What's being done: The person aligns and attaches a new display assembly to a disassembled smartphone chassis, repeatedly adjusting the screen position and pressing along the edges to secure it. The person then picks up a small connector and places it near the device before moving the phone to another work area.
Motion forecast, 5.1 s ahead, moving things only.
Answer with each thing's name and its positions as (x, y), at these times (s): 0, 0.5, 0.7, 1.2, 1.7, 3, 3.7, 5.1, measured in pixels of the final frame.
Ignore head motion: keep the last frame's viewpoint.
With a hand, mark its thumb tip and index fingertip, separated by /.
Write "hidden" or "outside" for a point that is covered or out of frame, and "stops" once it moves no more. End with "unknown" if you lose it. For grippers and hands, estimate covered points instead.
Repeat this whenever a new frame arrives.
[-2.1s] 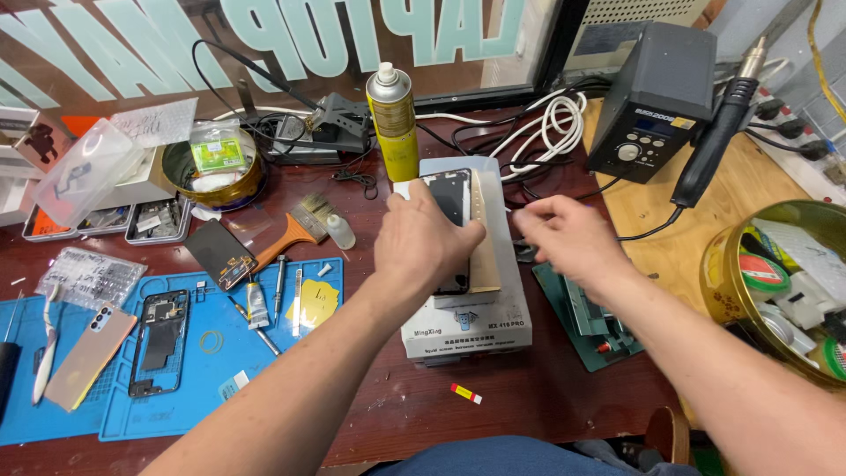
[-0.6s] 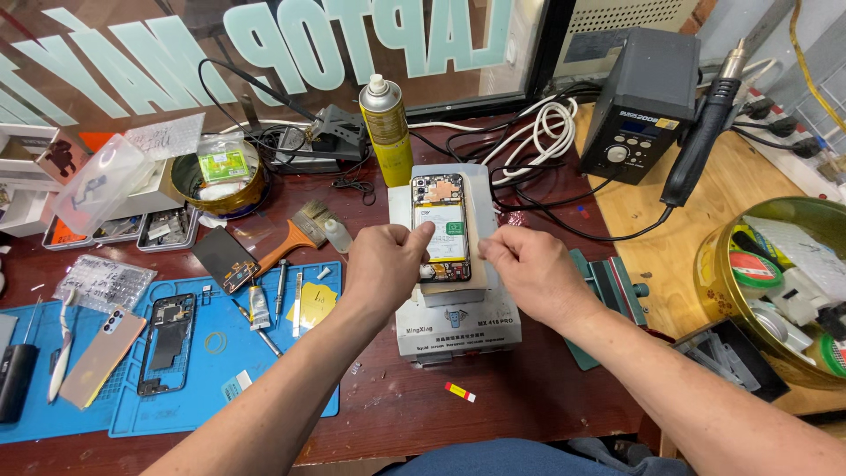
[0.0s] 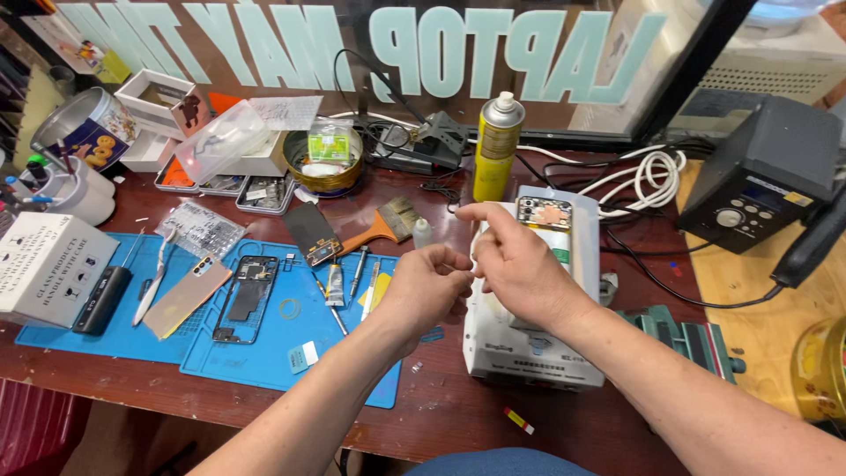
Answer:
new black display assembly: (201, 230) (201, 230) (201, 230) (177, 217) (159, 208) (138, 178) outside (615, 204)
bubble wrap sleeve with handwriting: (201, 230) (201, 230) (201, 230) (180, 218) (166, 210) (164, 183) (185, 219) (211, 227)
left hand: (473, 274)/(472, 272) (248, 246)/(249, 249) (202, 230)/(197, 238) (183, 227)/(184, 229) (175, 233)/(174, 221) (114, 190)/(118, 192) outside (573, 201)/(585, 184)
right hand: (476, 240)/(458, 223) (323, 260)/(318, 249) (288, 260)/(290, 255) (258, 241)/(263, 240) (204, 225)/(223, 210) (225, 158)/(220, 161) (220, 190)/(246, 185) (646, 232)/(614, 228)

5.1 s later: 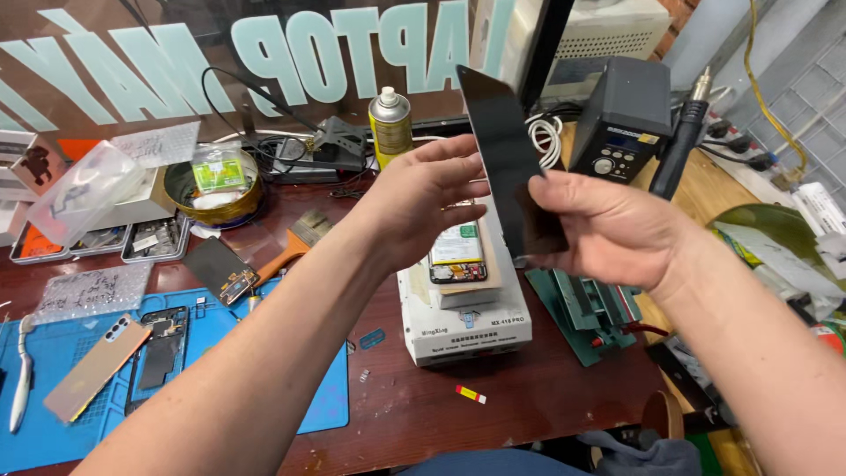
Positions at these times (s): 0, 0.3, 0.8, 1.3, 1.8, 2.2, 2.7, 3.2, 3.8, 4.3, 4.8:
opened phone chassis with battery: (457, 241) (457, 241) (462, 228) stops
new black display assembly: (510, 161) (576, 194) (520, 212) (513, 214) stops
left hand: (475, 166)/(483, 149) (479, 240)/(481, 236) (469, 260)/(471, 252) (485, 266)/(467, 264) (480, 261)/(473, 254) (466, 274)/(481, 260) (459, 284)/(489, 265) (467, 278)/(491, 266) (457, 272)/(482, 254) (459, 285)/(491, 269) (482, 305)/(483, 274)
right hand: (542, 180)/(516, 183) (586, 205)/(565, 199) (527, 225)/(514, 221) (520, 225)/(506, 221) (520, 226)/(505, 221) (521, 223)/(508, 220) (520, 226)/(508, 222) stops

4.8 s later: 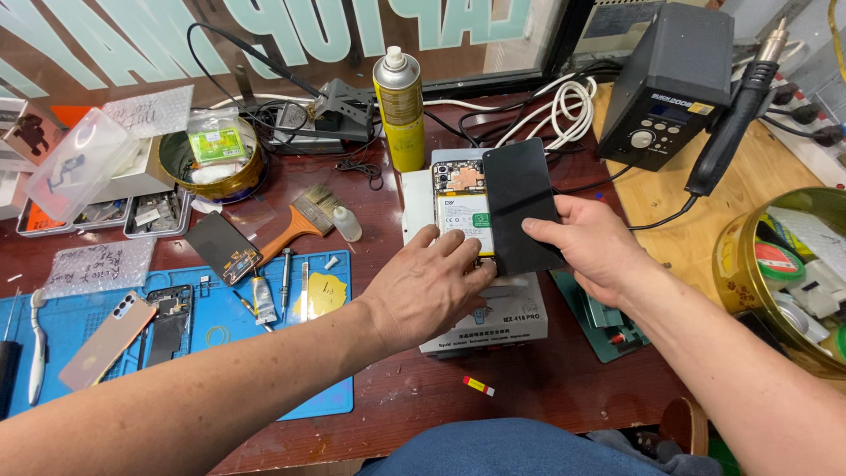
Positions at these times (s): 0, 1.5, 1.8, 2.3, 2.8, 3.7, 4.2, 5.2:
new black display assembly: (522, 206) (520, 208) (521, 209) (523, 211) (510, 212) (501, 190) stops
left hand: (477, 307)/(482, 273) (484, 223)/(459, 201) (486, 223)/(465, 194) (467, 212)/(456, 183) (435, 206)/(430, 201) (443, 208)/(436, 201) (430, 205)/(428, 194) (432, 201)/(430, 195)
right hand: (529, 222)/(516, 214) (525, 210)/(515, 207) (524, 212)/(515, 208) (529, 208)/(521, 205) (481, 205)/(543, 160) (473, 213)/(457, 171) stops

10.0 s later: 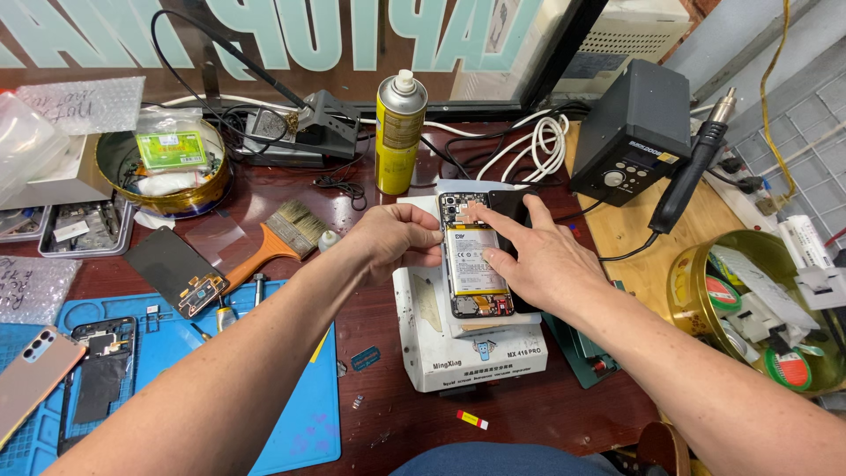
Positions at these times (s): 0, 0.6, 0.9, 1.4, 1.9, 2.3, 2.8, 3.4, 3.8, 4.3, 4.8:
opened phone chassis with battery: (475, 255) (475, 256) (476, 252) (477, 256) (485, 254) (478, 253) (475, 252) (481, 247) (488, 246) (509, 225) (503, 232)
new black display assembly: (516, 235) (516, 236) (524, 247) (521, 251) (527, 249) (526, 245) (522, 247) (527, 245) (532, 243) (573, 199) (568, 215)
left hand: (439, 234)/(437, 229) (438, 234)/(435, 229) (439, 235)/(456, 213) (456, 244)/(476, 211) (462, 268)/(461, 244) (451, 270)/(440, 275) (460, 277)/(438, 275) (477, 271)/(455, 270) (483, 267)/(467, 248) (510, 257)/(511, 207) (537, 205)/(524, 195)
right hand: (488, 255)/(470, 209) (487, 257)/(469, 209) (492, 255)/(520, 175) (547, 238)/(562, 195) (564, 234)/(552, 218) (563, 237)/(546, 227) (550, 244)/(542, 232) (556, 245)/(541, 230) (563, 243)/(550, 227) (621, 196)/(604, 169) (613, 204)/(587, 179)

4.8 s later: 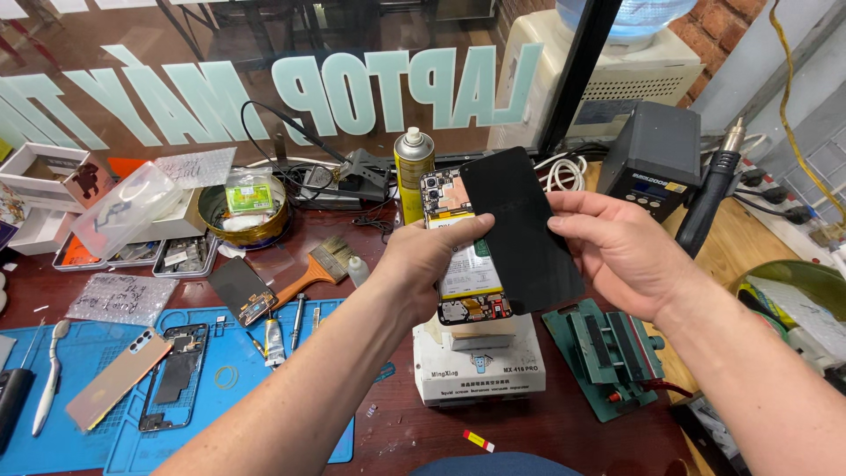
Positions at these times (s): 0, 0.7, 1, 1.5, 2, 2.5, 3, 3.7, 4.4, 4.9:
opened phone chassis with battery: (464, 246) (440, 243) (421, 263) (388, 255) (333, 250) (353, 242) (398, 270) (377, 274) (379, 251) (377, 253)
new black display assembly: (521, 231) (496, 225) (479, 242) (451, 242) (397, 237) (415, 229) (466, 254) (436, 251) (440, 238) (440, 240)
left hand: (486, 221)/(484, 216) (464, 217)/(459, 214) (444, 230)/(443, 231) (413, 231)/(415, 227) (348, 230)/(356, 218) (371, 226)/(379, 219) (420, 249)/(424, 245) (393, 248)/(401, 248) (403, 236)/(397, 228) (402, 239)/(396, 228)
right hand: (559, 220)/(540, 202) (576, 246)/(552, 251) (561, 244)/(552, 255) (461, 241)/(452, 234) (402, 232)/(400, 227) (495, 189)/(459, 223) (546, 213)/(521, 189) (507, 248)/(490, 253) (484, 260)/(469, 257) (483, 256)/(468, 260)

